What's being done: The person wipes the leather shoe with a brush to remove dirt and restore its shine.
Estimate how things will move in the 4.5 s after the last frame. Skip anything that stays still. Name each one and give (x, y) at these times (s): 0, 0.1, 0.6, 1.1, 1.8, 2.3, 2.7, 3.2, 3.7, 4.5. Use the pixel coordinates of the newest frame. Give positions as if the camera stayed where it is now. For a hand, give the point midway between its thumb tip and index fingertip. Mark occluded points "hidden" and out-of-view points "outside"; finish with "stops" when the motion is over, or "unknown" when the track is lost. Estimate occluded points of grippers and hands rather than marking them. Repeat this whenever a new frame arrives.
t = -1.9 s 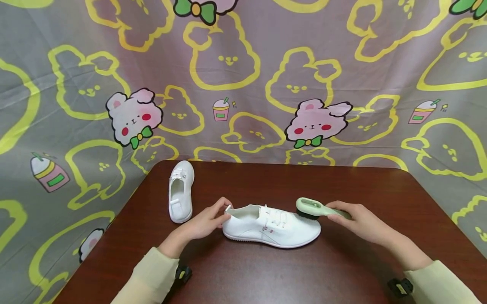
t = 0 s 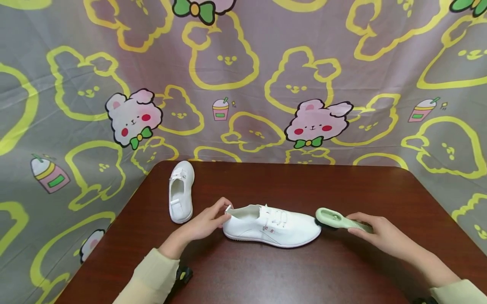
white lace-up shoe: (271, 226) (271, 227) (271, 227) (270, 227) (269, 228) (270, 228) (271, 229) (277, 229) (273, 213) (271, 218)
light green shoe brush: (340, 221) (349, 224) (343, 212) (339, 213) (341, 214) (342, 215) (345, 215) (346, 214) (347, 213) (332, 224)
left hand: (231, 214) (231, 213) (233, 200) (237, 209) (239, 218) (237, 222) (237, 221) (238, 215) (235, 203) (238, 212)
right hand: (346, 226) (353, 227) (348, 218) (344, 217) (348, 219) (348, 220) (351, 220) (353, 219) (353, 217) (337, 227)

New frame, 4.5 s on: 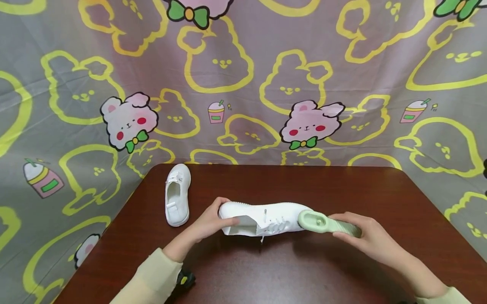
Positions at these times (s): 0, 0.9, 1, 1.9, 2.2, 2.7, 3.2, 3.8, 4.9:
light green shoe brush: (326, 225) (338, 215) (329, 220) (318, 225) (306, 234) (317, 217) (311, 218) (299, 236) (302, 217)
right hand: (332, 227) (343, 220) (334, 225) (324, 229) (312, 235) (322, 222) (315, 220) (304, 235) (306, 220)

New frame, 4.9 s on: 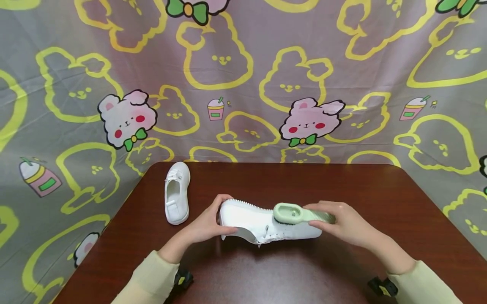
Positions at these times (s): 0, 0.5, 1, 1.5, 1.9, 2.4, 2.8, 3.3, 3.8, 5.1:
light green shoe brush: (302, 215) (293, 225) (300, 211) (280, 230) (295, 205) (279, 234) (295, 201) (278, 222) (279, 217) (282, 213)
right hand: (306, 217) (298, 227) (305, 215) (287, 231) (299, 210) (286, 234) (299, 205) (284, 223) (285, 220) (287, 215)

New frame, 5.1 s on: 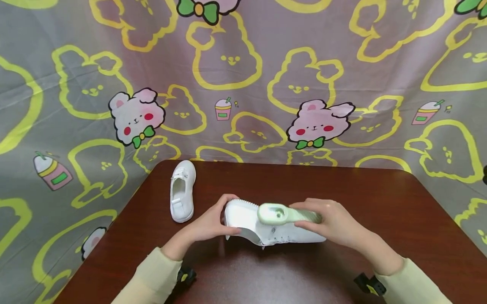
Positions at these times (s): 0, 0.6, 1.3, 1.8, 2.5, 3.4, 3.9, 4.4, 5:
light green shoe brush: (287, 215) (291, 203) (282, 204) (266, 222) (260, 213) (254, 213) (250, 213) (264, 195) (294, 196)
right hand: (292, 218) (295, 207) (287, 208) (271, 222) (266, 216) (259, 215) (257, 216) (269, 200) (300, 202)

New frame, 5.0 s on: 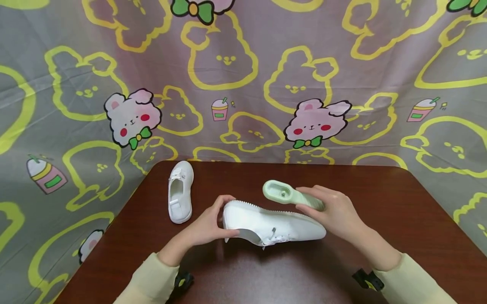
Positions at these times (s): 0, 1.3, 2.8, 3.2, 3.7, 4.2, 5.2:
white lace-up shoe: (272, 225) (267, 224) (268, 211) (266, 210) (266, 215) (266, 210) (273, 189)
light green shoe brush: (291, 196) (333, 207) (338, 212) stops
left hand: (237, 217) (232, 220) (235, 210) (234, 203) (234, 220) (237, 219) (263, 206)
right hand: (297, 201) (339, 212) (343, 217) stops

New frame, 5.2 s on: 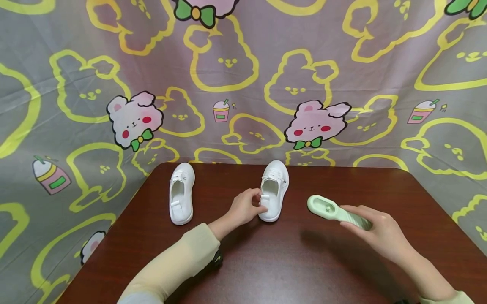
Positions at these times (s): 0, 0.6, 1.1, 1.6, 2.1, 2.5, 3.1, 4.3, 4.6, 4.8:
white lace-up shoe: (182, 193) (182, 193) (182, 193) (182, 193) (182, 192) (182, 192) (182, 191) (206, 185) (221, 181) (238, 183)
light green shoe brush: (337, 213) (337, 212) (333, 213) (331, 213) (332, 213) (333, 214) (334, 213) (352, 209) (358, 205) (368, 202)
left hand: (264, 207) (272, 201) (237, 196) (190, 197) (183, 206) (181, 208) (180, 208) (192, 201) (203, 198) (214, 202)
right hand: (342, 218) (342, 218) (338, 218) (335, 218) (337, 218) (338, 218) (338, 218) (358, 215) (364, 211) (375, 207)

